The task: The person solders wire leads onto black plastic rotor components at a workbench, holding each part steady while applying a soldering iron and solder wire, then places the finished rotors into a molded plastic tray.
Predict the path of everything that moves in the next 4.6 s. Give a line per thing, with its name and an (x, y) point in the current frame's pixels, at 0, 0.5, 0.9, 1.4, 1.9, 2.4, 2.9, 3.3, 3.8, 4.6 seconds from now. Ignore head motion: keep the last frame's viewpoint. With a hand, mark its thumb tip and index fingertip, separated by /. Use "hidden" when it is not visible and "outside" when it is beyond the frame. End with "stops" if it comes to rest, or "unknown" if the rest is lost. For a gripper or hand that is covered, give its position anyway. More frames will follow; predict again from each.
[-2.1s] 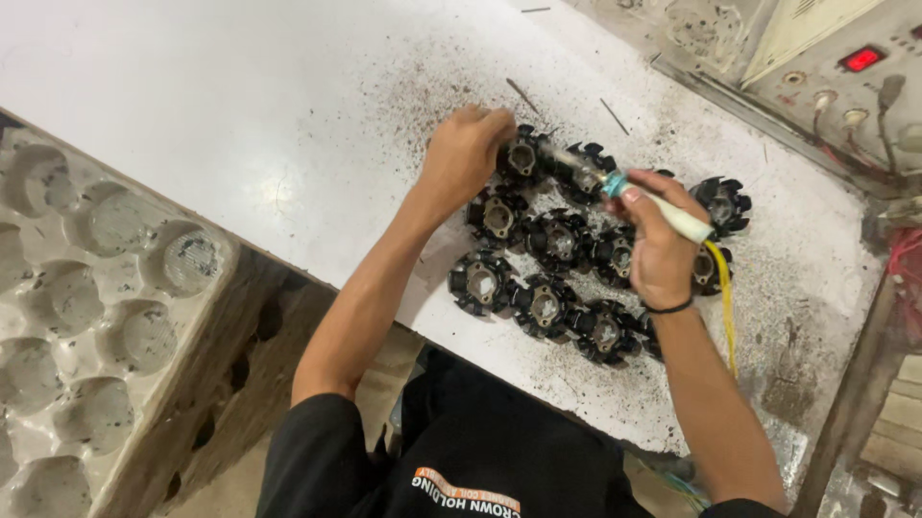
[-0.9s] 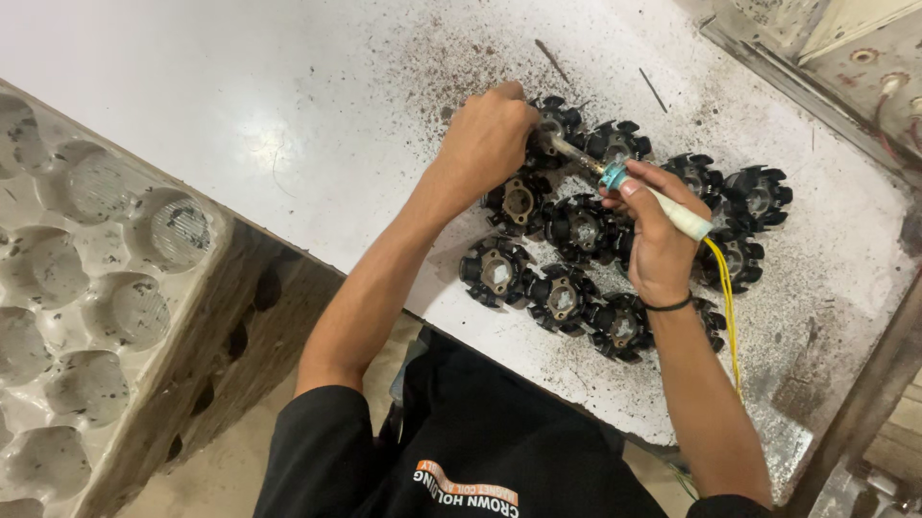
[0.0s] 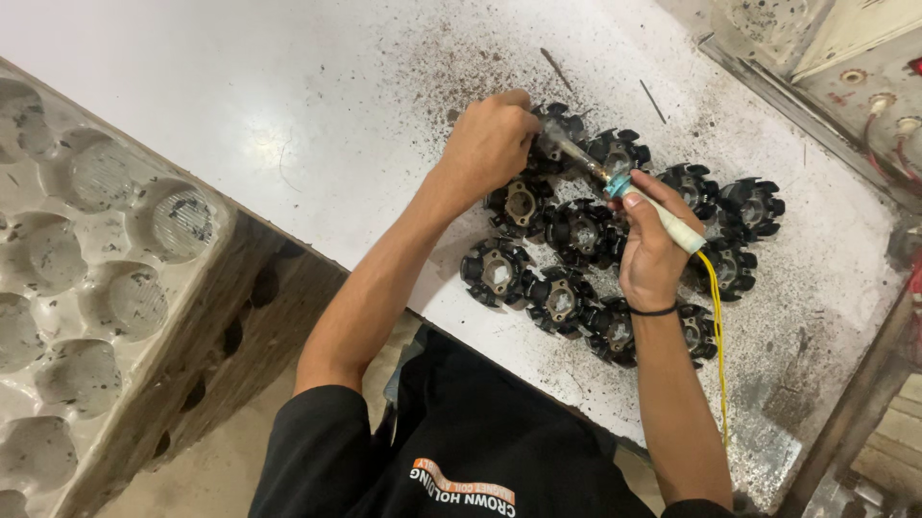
soldering iron with white handle and teal collar: (632, 197) (630, 198) (616, 262) (604, 264) (605, 267) (604, 267) (609, 264) (610, 263) (606, 266) (598, 348)
thin solder wire: hidden hidden (365, 257) (363, 270) (361, 282) (357, 287) (358, 289) (358, 292) hidden hidden
left hand: (517, 133)/(538, 128) (527, 126)/(532, 127) (480, 198)/(494, 191) (483, 205)/(495, 197) (485, 208)/(504, 197) (487, 206)/(506, 199) (491, 205)/(506, 200) (490, 205)/(504, 200) (493, 201)/(504, 199) (450, 286)/(470, 265)
right hand: (632, 198)/(632, 177) (628, 197)/(628, 175) (625, 258)/(626, 234) (605, 267)/(605, 244) (606, 268)/(604, 245) (605, 267)/(602, 244) (608, 268)/(607, 245) (610, 270)/(610, 246) (605, 272)/(605, 247) (603, 351)/(602, 322)

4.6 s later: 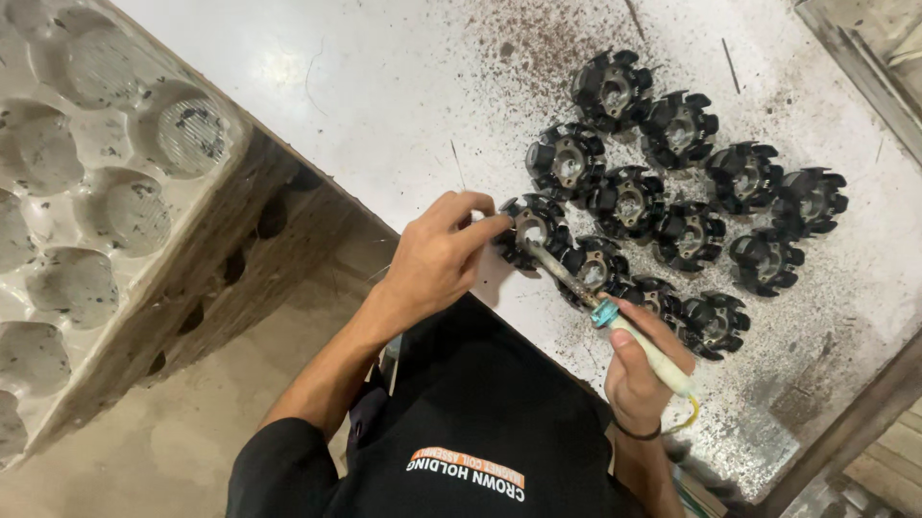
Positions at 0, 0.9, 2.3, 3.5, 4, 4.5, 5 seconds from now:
soldering iron with white handle and teal collar: (621, 327) (621, 309) (623, 306) (633, 326) (628, 319) (690, 262) (678, 249)
thin solder wire: hidden (397, 281) (398, 274) (402, 255) (407, 254) (372, 179) (422, 193)
left hand: (478, 242)/(504, 222) (503, 250)/(507, 237) (507, 240)/(510, 230) (500, 268)/(507, 248) (505, 267)/(510, 250) (477, 156)/(502, 136) (531, 185)/(538, 174)
right hand: (625, 330)/(630, 301) (624, 317)/(624, 287) (628, 315)/(628, 284) (616, 323)/(636, 298) (607, 316)/(629, 291) (692, 263)/(697, 244) (674, 250)/(688, 229)

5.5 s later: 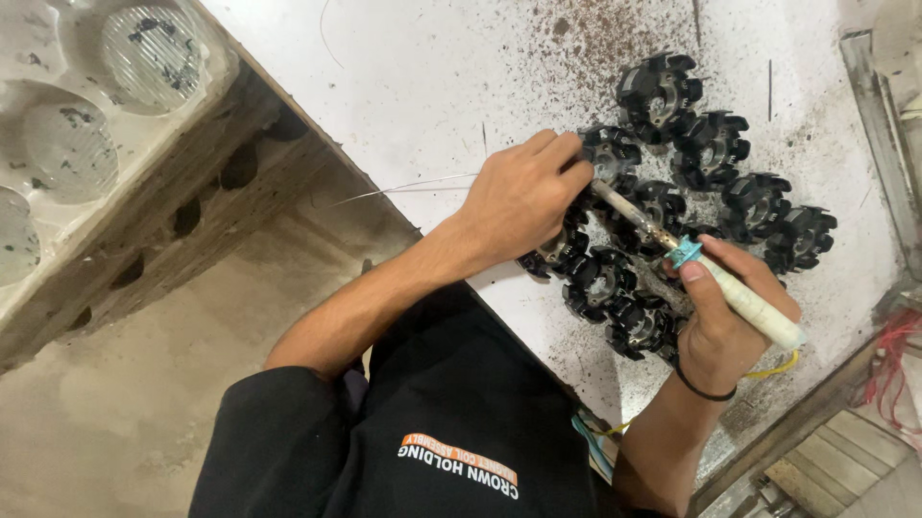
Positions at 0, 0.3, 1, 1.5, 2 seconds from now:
soldering iron with white handle and teal collar: (700, 265) (700, 264) (706, 260) (760, 207) (753, 190)
thin solder wire: (439, 180) (440, 179) (531, 62) (455, 99) (459, 108)
left hand: (563, 185)/(573, 175) (569, 185)/(576, 178) (475, 78)/(509, 54) (620, 90)/(633, 85) (608, 98)/(620, 94)
right hand: (693, 266)/(703, 248) (689, 265)/(703, 247) (706, 262)/(719, 244) (758, 209)/(773, 190) (752, 188)/(765, 174)

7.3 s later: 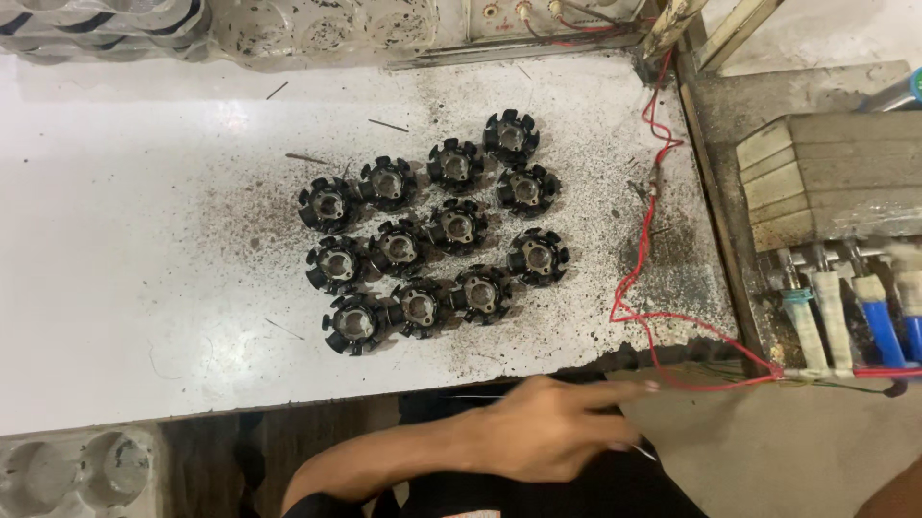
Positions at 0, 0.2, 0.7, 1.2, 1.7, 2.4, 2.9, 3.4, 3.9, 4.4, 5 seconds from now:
thin solder wire: (644, 452) (486, 443) (224, 428) (225, 429) (225, 437) (226, 437) (227, 432) (226, 429) (228, 436) stops
pair of test probes with red leads: (850, 374) (841, 267) (731, 239) (705, 244) (608, 281) (582, 221) (557, 179) (541, 127) (482, 153) (491, 215) (494, 212)
left hand: (592, 441)/(614, 439) (360, 354)/(374, 342) (236, 338)/(235, 328) stops
right hand: (887, 293)/(906, 276) (849, 266)/(848, 244) (746, 264)/(734, 218) (696, 260)/(696, 233) (595, 281)/(592, 272) (567, 226)/(563, 215) (546, 181)/(542, 170) (520, 123)/(521, 113) (469, 155)/(469, 145) (482, 223)/(478, 214) (484, 221)/(481, 214)

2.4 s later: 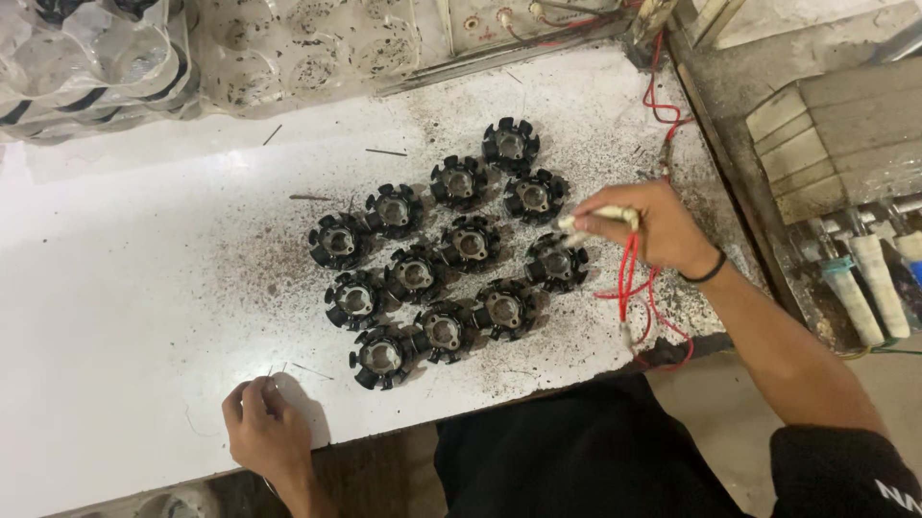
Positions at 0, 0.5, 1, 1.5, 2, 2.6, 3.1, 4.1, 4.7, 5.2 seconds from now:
pair of test probes with red leads: (596, 220) (564, 180) (540, 131) (484, 166) (502, 227) (505, 223) (518, 268) (481, 305) (452, 258) (435, 207)
right hand: (582, 228)/(575, 217) (553, 185)/(547, 173) (518, 130)/(517, 119) (471, 170)/(469, 159) (494, 236)/(488, 228) (495, 234)/(492, 228) (514, 272)/(507, 257) (479, 317)/(472, 303) (442, 273)/(439, 263) (426, 226)/(423, 217)

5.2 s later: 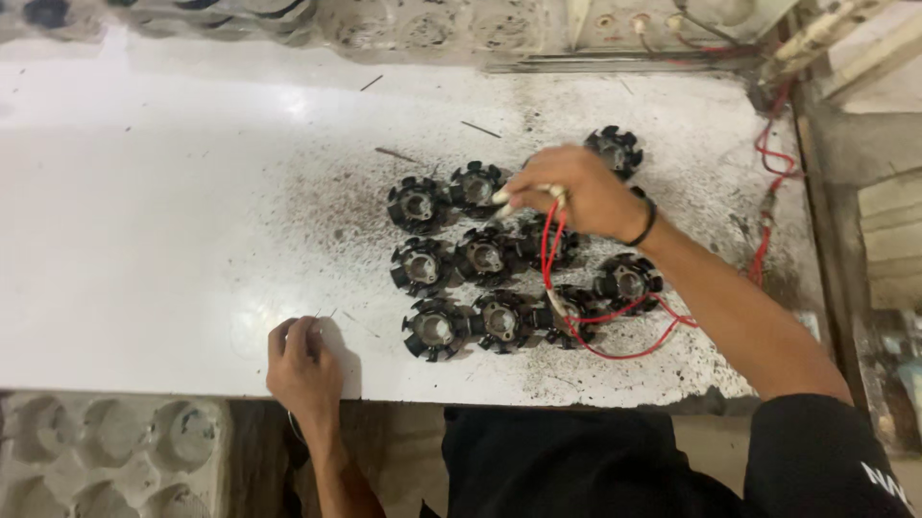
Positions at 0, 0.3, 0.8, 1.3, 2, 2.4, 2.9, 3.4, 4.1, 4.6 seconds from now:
thin solder wire: (294, 424) (293, 431) (294, 423) (292, 432) (294, 426) (294, 427) (295, 323) stops
pair of test probes with red leads: (524, 196) (503, 177) (473, 167) (499, 177) (459, 178) (439, 188) (446, 251) (475, 310) (539, 298) hidden
black plastic rotor: (478, 189) (478, 189) (478, 189) (478, 189) (477, 127) stops
left hand: (313, 331)/(312, 320) (311, 330)/(309, 320) (311, 327)/(308, 319) (309, 330)/(306, 323) (310, 326)/(308, 320) (308, 325)/(305, 317) (294, 331)/(295, 326) (295, 332)/(294, 328) (295, 331)/(294, 325) (298, 325)/(297, 322)
right hand: (511, 212)/(509, 203) (491, 182)/(495, 173) (470, 175)/(471, 164) (489, 179)/(492, 172) (449, 178)/(452, 169) (429, 193)/(432, 186) (441, 259)/(441, 252) (474, 318)/(470, 307) (525, 300)/(515, 290) unknown

